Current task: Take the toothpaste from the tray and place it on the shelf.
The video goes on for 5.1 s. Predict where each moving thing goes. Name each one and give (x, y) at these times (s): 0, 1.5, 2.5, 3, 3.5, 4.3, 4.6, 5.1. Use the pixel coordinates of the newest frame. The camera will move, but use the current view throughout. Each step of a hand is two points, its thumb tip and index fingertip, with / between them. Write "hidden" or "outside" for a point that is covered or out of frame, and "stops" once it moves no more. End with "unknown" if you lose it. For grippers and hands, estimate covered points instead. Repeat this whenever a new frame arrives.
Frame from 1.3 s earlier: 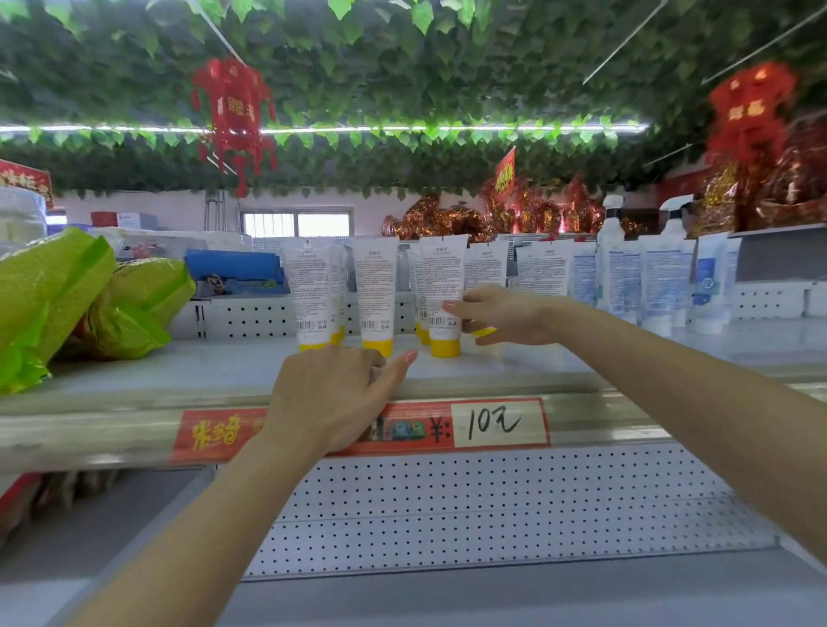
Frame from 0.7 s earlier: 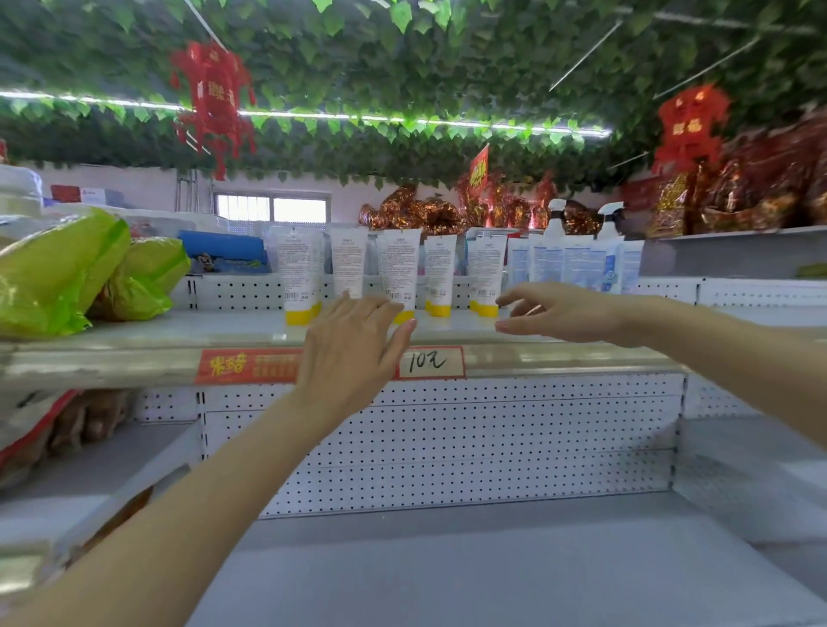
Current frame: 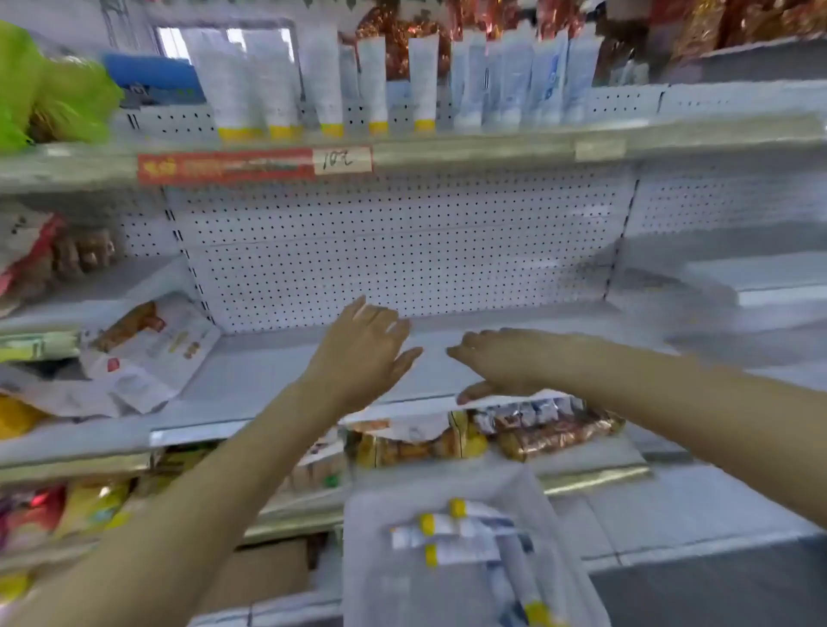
white tube with yellow cap: (521, 578) (511, 556) (448, 564) (425, 601) (424, 590) (384, 298) (293, 133) (263, 14)
white tube with yellow cap: hidden (537, 550) (537, 550) (529, 578) (525, 580) (451, 319) (419, 171) (403, 15)
left hand: (415, 349)/(391, 337) (365, 601)/(355, 619) (445, 551)/(449, 558) (422, 585)/(426, 598) (423, 579)/(429, 587) (397, 323)/(408, 315) (316, 188)/(327, 164) (287, 44)/outside
right hand: (452, 395)/(451, 348) (508, 585)/(544, 587) (520, 587)/(528, 583) (530, 575)/(556, 593) (524, 584)/(531, 596) (437, 347)/(438, 331) (401, 211)/(402, 177) (387, 44)/(386, 34)

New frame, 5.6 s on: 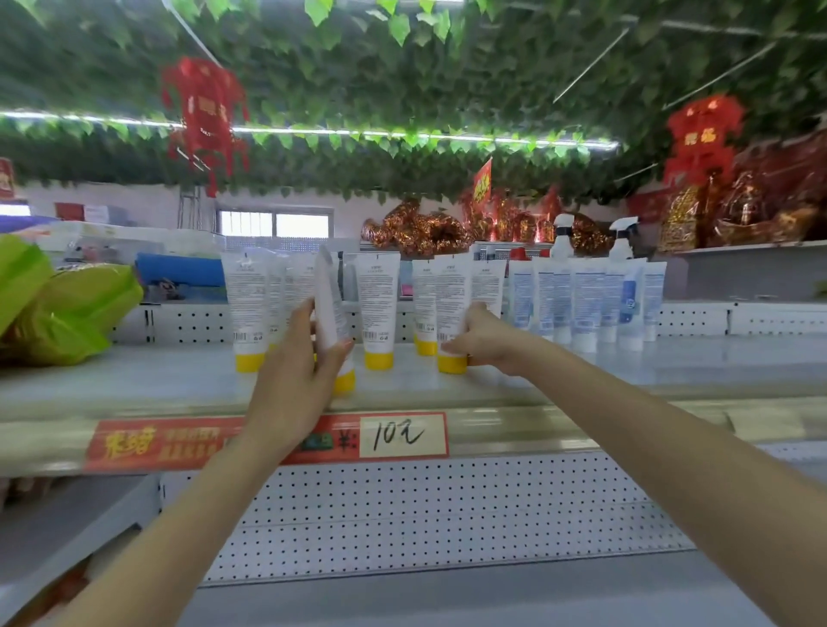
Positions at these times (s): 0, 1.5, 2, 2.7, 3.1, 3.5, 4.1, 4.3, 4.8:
white tube with yellow cap: (332, 321) (347, 320) (451, 318) (503, 311) stops
left hand: (351, 338)/(326, 290) (354, 340)/(341, 342) (380, 360)/(354, 394) (378, 373)/(357, 387) (374, 371)/(358, 383) (375, 370)/(356, 384) (383, 363)/(377, 361) (412, 359)/(399, 357) (531, 531)/(493, 465)
right hand: (441, 345)/(461, 321) (315, 301)/(344, 296) (442, 303)/(443, 300) (494, 300)/(496, 297) (496, 302)/(493, 298) (495, 302)/(491, 296) (505, 326)/(527, 326) (511, 358)/(520, 320) (544, 565)/(515, 437)

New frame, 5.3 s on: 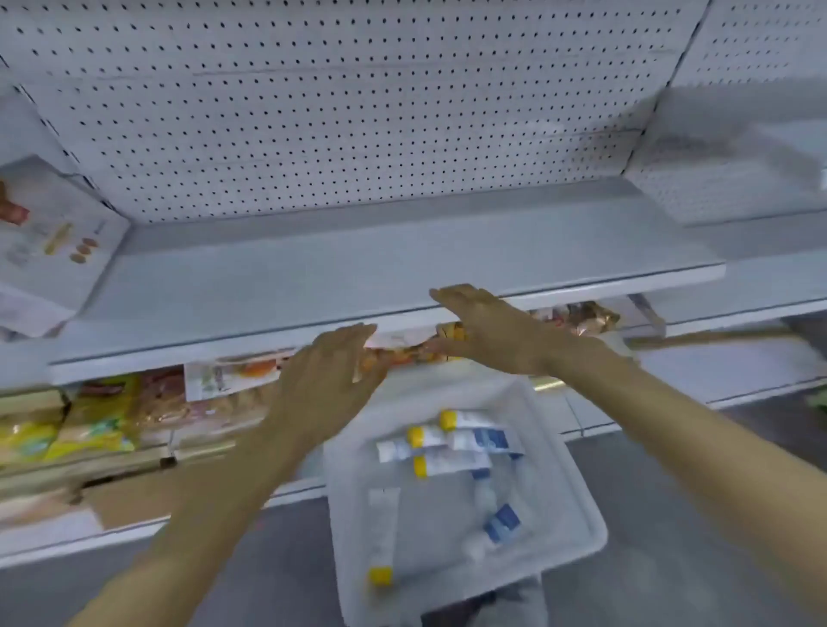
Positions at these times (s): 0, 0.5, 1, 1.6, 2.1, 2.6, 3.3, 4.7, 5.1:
white tube with yellow cap: (382, 535) (382, 535) (376, 525) (405, 510) (391, 533) (309, 560) (321, 562) (304, 583) (364, 465)
white and blue tube with white cap: (499, 526) (499, 526) (499, 526) (499, 526) (499, 526) (486, 537) (415, 559) (426, 522) (465, 423)
left hand: (395, 351)/(376, 320) (331, 553)/(305, 566) (340, 557)/(346, 569) (383, 499)/(393, 504) (384, 516)/(393, 515) (311, 547)/(314, 536) (325, 547)/(323, 538) (307, 565)/(312, 558) (375, 464)/(370, 436)
right hand: (423, 341)/(430, 285) (421, 521)/(439, 526) (370, 539)/(377, 558) (410, 523)/(402, 533) (498, 502)/(497, 499) (484, 527)/(518, 512) (419, 539)/(445, 546) (413, 520)/(428, 512) (469, 397)/(489, 367)

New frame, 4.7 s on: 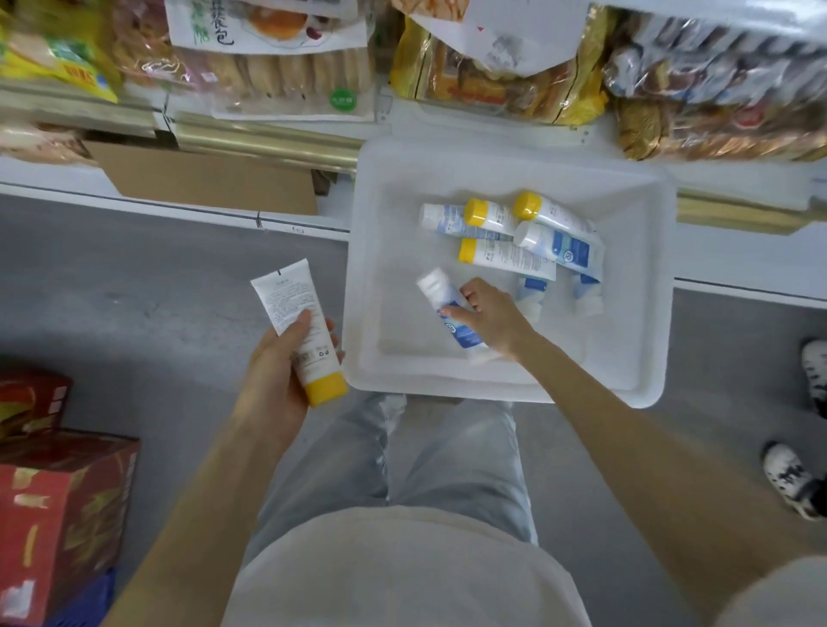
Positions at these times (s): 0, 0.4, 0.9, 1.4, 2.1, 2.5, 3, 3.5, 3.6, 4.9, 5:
white tube with yellow cap: (302, 332) (421, 224) hidden hidden hidden hidden hidden hidden hidden hidden hidden
white and blue tube with white cap: (456, 314) (608, 215) hidden hidden hidden hidden hidden hidden hidden hidden hidden
left hand: (309, 315)/(316, 309) (438, 227)/(439, 178) unknown
right hand: (442, 307)/(462, 306) (654, 167)/(711, 124) unknown

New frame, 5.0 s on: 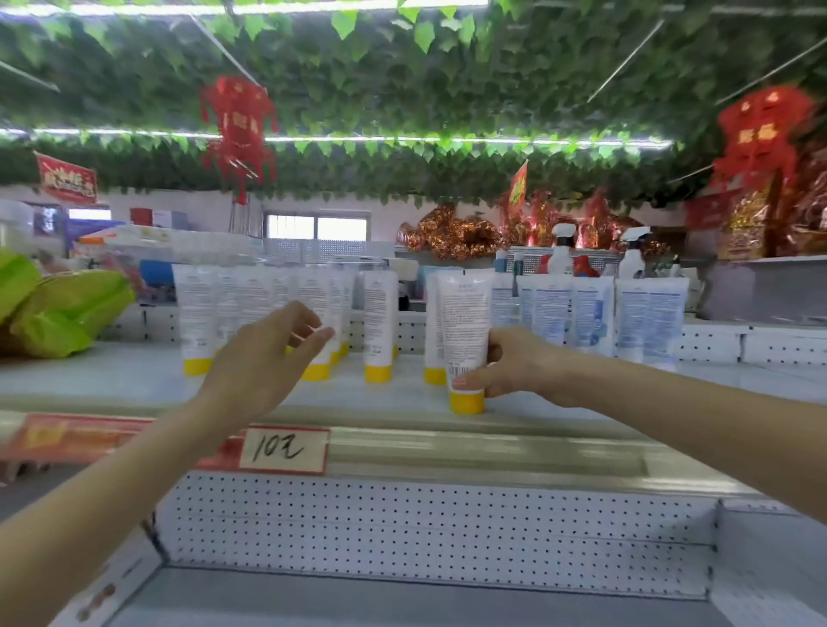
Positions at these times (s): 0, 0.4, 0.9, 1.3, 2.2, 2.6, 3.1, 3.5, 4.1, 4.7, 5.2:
white tube with yellow cap: (465, 340) (276, 332) (174, 327) (166, 329) (149, 328) (149, 328) (149, 328) hidden hidden hidden hidden
left hand: (327, 324)/(322, 329) (123, 349)/(122, 352) (91, 374)/(101, 405) (87, 372)/(108, 400) (79, 356)/(94, 362) (83, 426)/(92, 403) outside outside outside outside outside
right hand: (454, 384)/(450, 361) (268, 379)/(272, 357) (152, 368)/(178, 346) (142, 369)/(171, 349) (142, 358)/(203, 324) (154, 502)/(221, 409) outside outside outside outside outside

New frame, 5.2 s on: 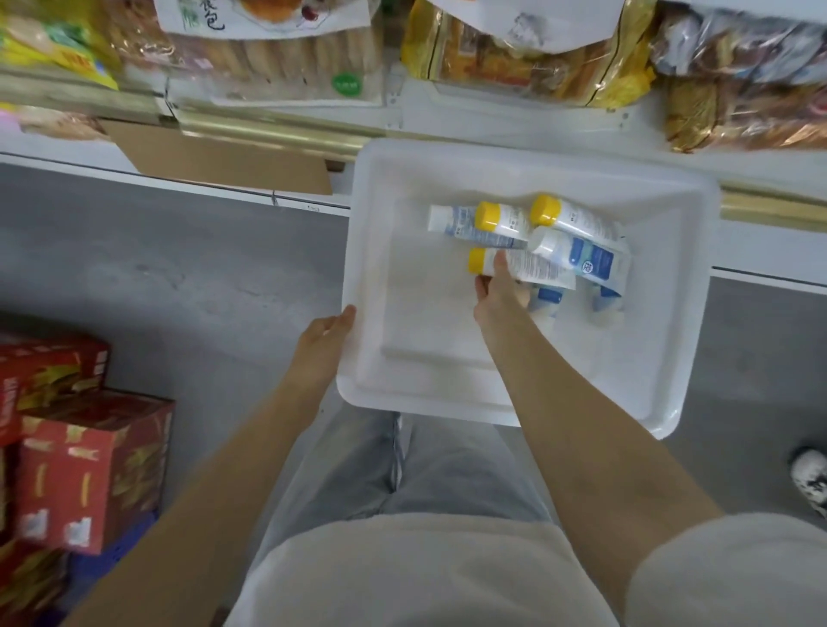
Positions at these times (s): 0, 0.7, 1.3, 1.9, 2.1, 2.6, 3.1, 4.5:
white tube with yellow cap: (521, 268) (396, 319) (383, 331) (386, 362) (396, 363) (498, 311) hidden hidden
white and blue tube with white cap: (580, 256) (580, 256) (579, 262) (579, 276) (572, 312) (723, 258) hidden hidden
left hand: (347, 304)/(355, 318) (395, 285)/(409, 294) (379, 297)/(391, 301) (379, 326)/(395, 333) (387, 321)/(408, 327) (522, 317)/(528, 225) unknown
right hand: (497, 248)/(502, 257) (396, 345)/(390, 335) (560, 249)/(542, 268) (577, 264)/(567, 270) (558, 304)/(554, 309) (798, 274)/(692, 245) unknown

